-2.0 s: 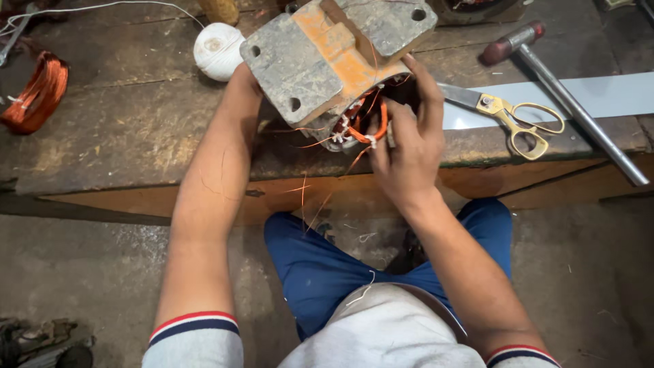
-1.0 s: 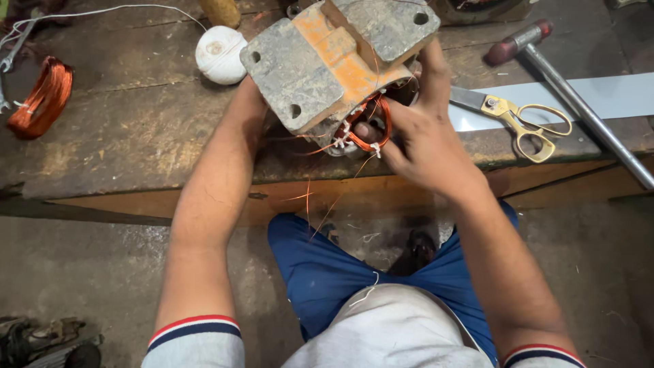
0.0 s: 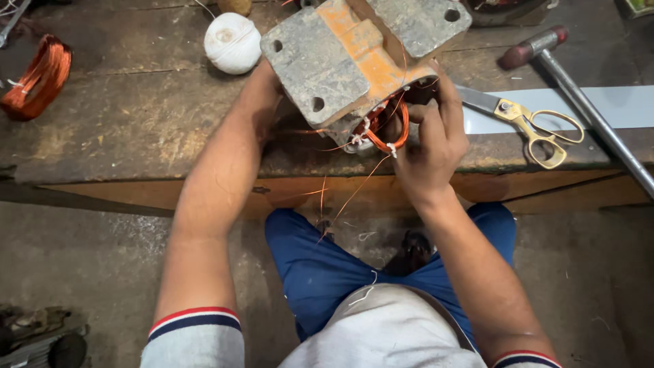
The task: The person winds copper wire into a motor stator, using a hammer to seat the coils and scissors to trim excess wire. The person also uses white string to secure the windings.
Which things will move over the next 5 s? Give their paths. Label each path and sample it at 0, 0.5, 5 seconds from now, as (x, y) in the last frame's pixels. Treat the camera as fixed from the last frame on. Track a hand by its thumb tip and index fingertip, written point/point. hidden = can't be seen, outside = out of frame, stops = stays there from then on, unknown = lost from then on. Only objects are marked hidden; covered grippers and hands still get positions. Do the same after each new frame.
right hand: (394, 107)/(408, 105) (395, 106)/(411, 105) (403, 136)/(384, 115)

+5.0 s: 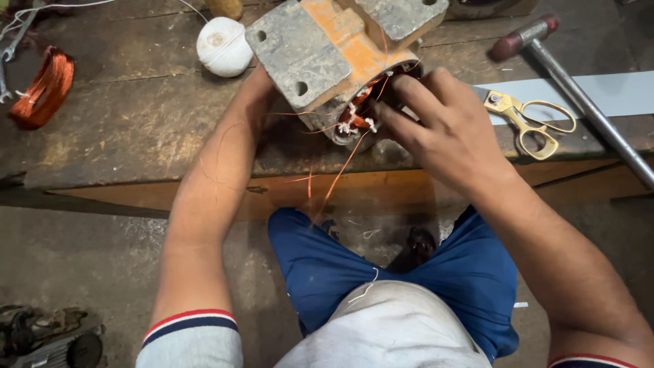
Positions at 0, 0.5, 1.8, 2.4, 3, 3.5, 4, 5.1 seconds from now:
metal motor stator housing with copper windings: (342, 56) (351, 56) (347, 58) (359, 53) (353, 67) stops
gold-handled scissors: (503, 104) (503, 104) (503, 104) (503, 104) (501, 130) (480, 234) (468, 190) (524, 100)
long white insulation paper strip: (603, 95) (603, 95) (603, 95) (603, 95) (603, 95) (631, 115) (620, 103) (625, 94)
right hand: (395, 127)/(375, 106) (395, 127)/(381, 102) (389, 135)/(382, 110) (393, 129)/(392, 106) (491, 190)/(510, 166) (470, 271)/(468, 275) (466, 229)/(456, 230) (418, 210)/(421, 194)

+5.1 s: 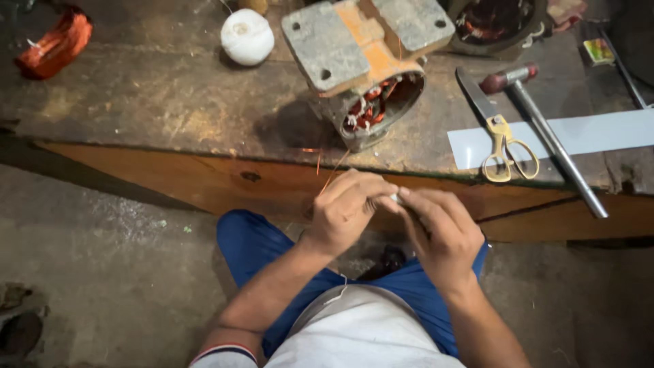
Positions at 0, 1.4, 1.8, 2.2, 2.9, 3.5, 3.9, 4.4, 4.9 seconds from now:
metal motor stator housing with copper windings: (365, 63) (360, 60) (360, 57) (358, 56) (354, 56) (291, 109) (317, 75) (325, 70) (326, 67)
left hand: (385, 194)/(389, 183) (387, 221)/(382, 196) (387, 224)/(382, 202) (403, 233)/(400, 212) (384, 135)/(389, 105) (252, 161)/(245, 148) (300, 131)/(297, 114) (314, 133)/(305, 118) (342, 117)/(327, 102)
right hand: (404, 204)/(408, 188) (385, 113)/(388, 105) (405, 118)/(387, 97) (388, 115)/(380, 96) (398, 124)/(383, 98) (370, 138)/(368, 96) (354, 86)/(365, 49) (363, 86)/(379, 60) (363, 121)/(352, 101)

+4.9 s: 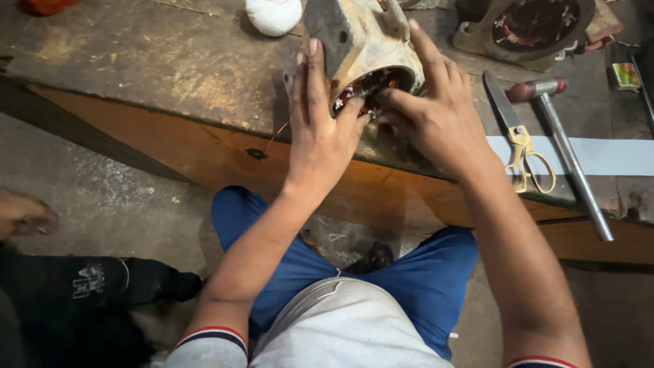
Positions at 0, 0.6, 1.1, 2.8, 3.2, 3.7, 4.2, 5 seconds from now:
metal motor stator housing with copper windings: (363, 55) (357, 64) (355, 64) (385, 99) (374, 76) (380, 73) (375, 71) (374, 80)
left hand: (369, 112)/(358, 93) (363, 109)/(351, 102) (362, 116)/(348, 107) (448, 11)/(406, 9) (356, 127)/(371, 115) (360, 108)/(373, 88) (344, 94)/(337, 83) (345, 124)/(341, 64)
right hand: (389, 120)/(383, 97) (382, 117)/(392, 99) (381, 120)/(390, 105) (430, 137)/(441, 100) (371, 147)/(385, 119) (364, 128)/(383, 111) (377, 116)/(378, 107) (371, 161)/(359, 134)

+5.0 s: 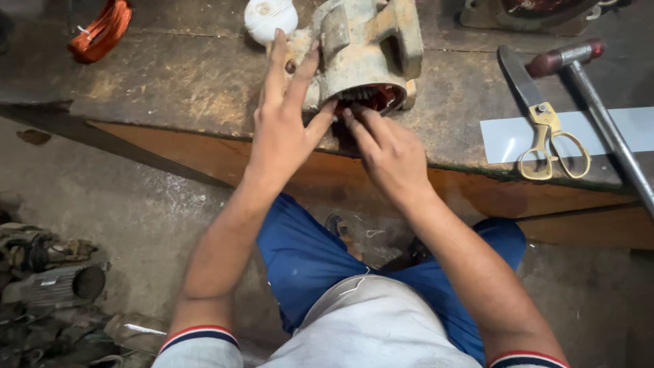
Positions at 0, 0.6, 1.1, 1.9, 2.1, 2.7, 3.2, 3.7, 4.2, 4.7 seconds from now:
metal motor stator housing with copper windings: (355, 57) (356, 61) (362, 49) (344, 45) (344, 46) (345, 45) (344, 47) (350, 50) (367, 52) (328, 55)
red-tipped hammer with steel handle: (608, 125) (608, 125) (613, 119) (412, 138) (403, 137) (386, 143) (356, 138) (404, 140) (617, 88) (596, 95)
left hand: (335, 106)/(316, 46) (345, 110)/(318, 44) (349, 96)/(317, 25) (326, 96)/(285, 27) (324, 95)/(287, 28) (324, 89)/(288, 30) (321, 83)/(291, 34) (329, 99)/(292, 43) (407, 30)/outside unknown
right hand: (365, 139)/(348, 113) (490, 124)/(489, 100) (608, 127)/(619, 109) (409, 154)/(384, 111) (408, 150)/(384, 108) (388, 158)/(394, 126) (364, 154)/(371, 124) (408, 157)/(394, 122) (598, 90)/(599, 60) (583, 115)/(588, 77)

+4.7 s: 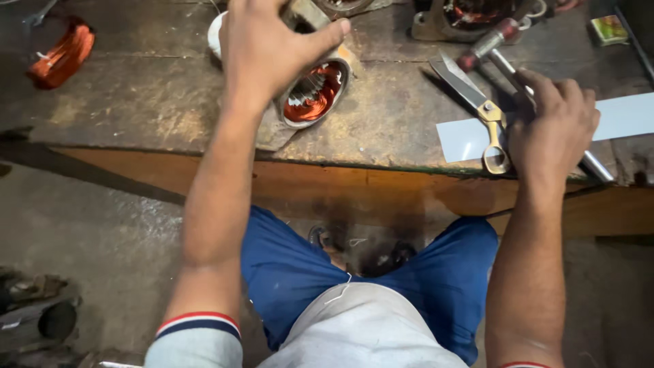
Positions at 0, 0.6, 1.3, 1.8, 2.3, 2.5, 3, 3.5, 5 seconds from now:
metal motor stator housing with copper windings: (289, 71) (233, 77) (343, 54) (343, 51) (335, 51) (334, 51) (332, 53) (335, 56) (330, 66)
red-tipped hammer with steel handle: (531, 98) (531, 68) (491, 108) stops
right hand: (525, 117)/(525, 83) (539, 102)/(535, 73) (419, 117)/(416, 110) (381, 103)/(361, 92) (370, 89)/(362, 83) (365, 88)/(362, 77) (370, 94)/(360, 89) (375, 91)/(357, 89) (366, 105)/(353, 96)

